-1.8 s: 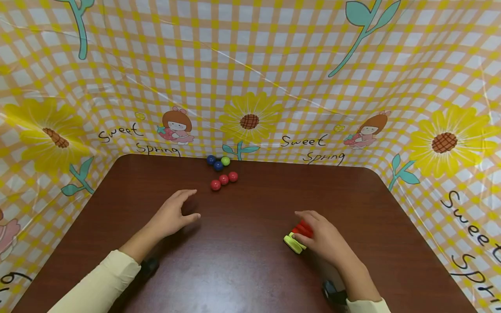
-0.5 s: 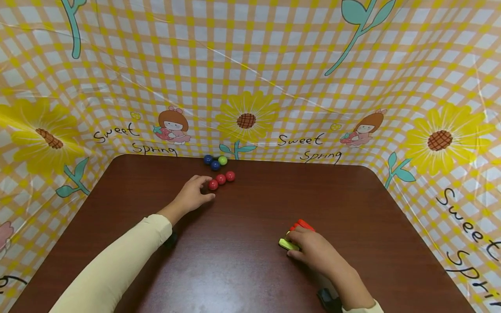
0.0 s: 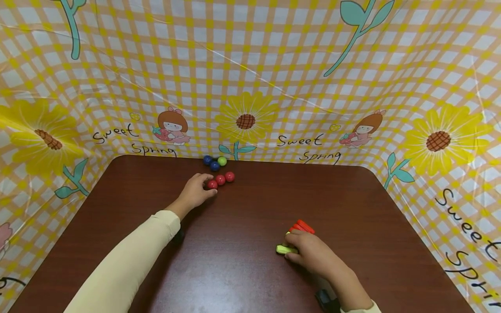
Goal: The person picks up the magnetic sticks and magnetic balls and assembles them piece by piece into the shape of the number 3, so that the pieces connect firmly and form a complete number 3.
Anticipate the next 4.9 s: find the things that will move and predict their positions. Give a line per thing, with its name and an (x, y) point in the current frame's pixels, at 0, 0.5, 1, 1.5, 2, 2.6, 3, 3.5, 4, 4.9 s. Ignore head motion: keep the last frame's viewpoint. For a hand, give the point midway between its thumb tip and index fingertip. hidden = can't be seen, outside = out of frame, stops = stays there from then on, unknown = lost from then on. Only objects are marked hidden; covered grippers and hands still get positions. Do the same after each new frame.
red magnetic ball: (212, 184) (211, 186) (217, 191) (215, 208) (220, 234) (225, 244) (224, 243) (226, 245) (224, 247) (223, 249)
yellow-green magnetic stick: (286, 250) (278, 243) (269, 237) (261, 234) (254, 236) (246, 241) (245, 244) (243, 245) (242, 248) (240, 249)
left hand: (229, 183) (228, 186) (233, 189) (232, 209) (236, 233) (241, 242) (241, 242) (242, 243) (242, 246) (241, 247)
right hand: (299, 252) (290, 244) (280, 238) (272, 235) (264, 236) (257, 241) (255, 244) (253, 245) (252, 248) (255, 228)

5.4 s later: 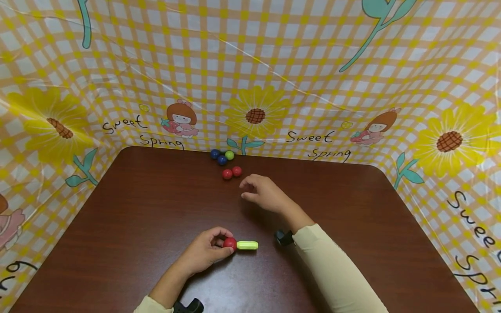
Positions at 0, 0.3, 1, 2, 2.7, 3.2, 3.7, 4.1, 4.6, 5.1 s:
red magnetic ball: (227, 174) (227, 174) (226, 175) (226, 175) (229, 178) (236, 189) (254, 204) (263, 217) (264, 234) (265, 247)
right hand: (255, 191) (249, 182) (242, 173) (237, 174) (241, 178) (249, 189) (266, 205) (274, 218) (276, 234) (276, 245)

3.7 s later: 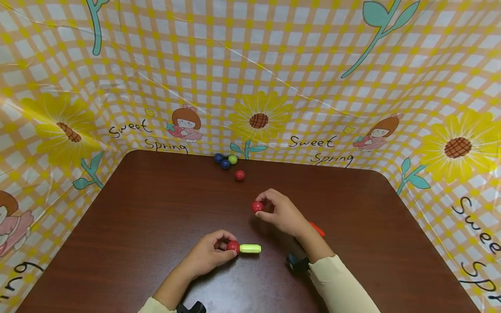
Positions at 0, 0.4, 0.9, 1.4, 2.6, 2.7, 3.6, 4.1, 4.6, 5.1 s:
red magnetic ball: (258, 207) (266, 220) (268, 237) (269, 250) stops
yellow-green magnetic stick: hidden hidden hidden (304, 238) (304, 238) (304, 238) (302, 239) (302, 239) (298, 241) (295, 245)
right hand: (269, 208) (277, 221) (279, 237) (280, 249) (280, 249) (286, 244) (309, 238) (310, 240) (307, 242) (305, 244)

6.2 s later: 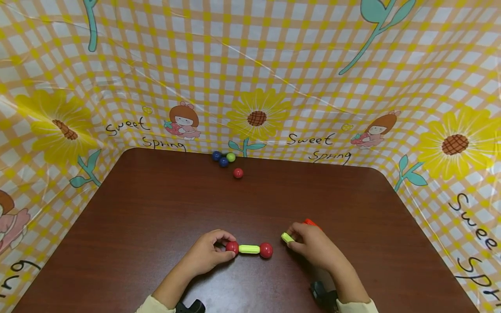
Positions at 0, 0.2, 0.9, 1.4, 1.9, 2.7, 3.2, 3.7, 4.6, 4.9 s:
yellow-green magnetic stick: (289, 240) (286, 236) (269, 230) (266, 232) stops
left hand: (249, 247) (249, 247) (249, 247) (249, 247) (249, 247) (248, 240) (248, 196) (254, 172) stops
right hand: (300, 239) (297, 236) (281, 227) (279, 228) stops

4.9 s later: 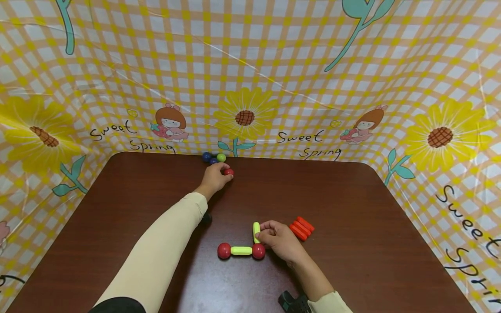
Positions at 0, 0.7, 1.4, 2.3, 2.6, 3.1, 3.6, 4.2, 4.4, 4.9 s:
red magnetic ball: (229, 173) (239, 182) (252, 208) (255, 217) stops
left hand: (245, 172) (256, 182) (268, 205) (271, 212) (271, 212) (271, 213) (271, 214) (260, 219) (251, 232) (243, 248)

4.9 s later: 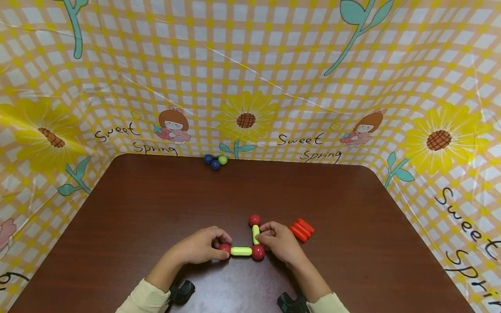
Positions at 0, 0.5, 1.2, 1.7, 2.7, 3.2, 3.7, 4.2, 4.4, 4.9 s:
red-orange magnetic stick: (299, 234) (298, 233) (296, 231) (292, 236) (287, 231) (271, 222) (257, 213) (244, 212) (242, 213) (239, 215)
right hand: (271, 232) (285, 226) (305, 229) (302, 232) (296, 230) (281, 222) (268, 212) (255, 212) (253, 212) (251, 214)

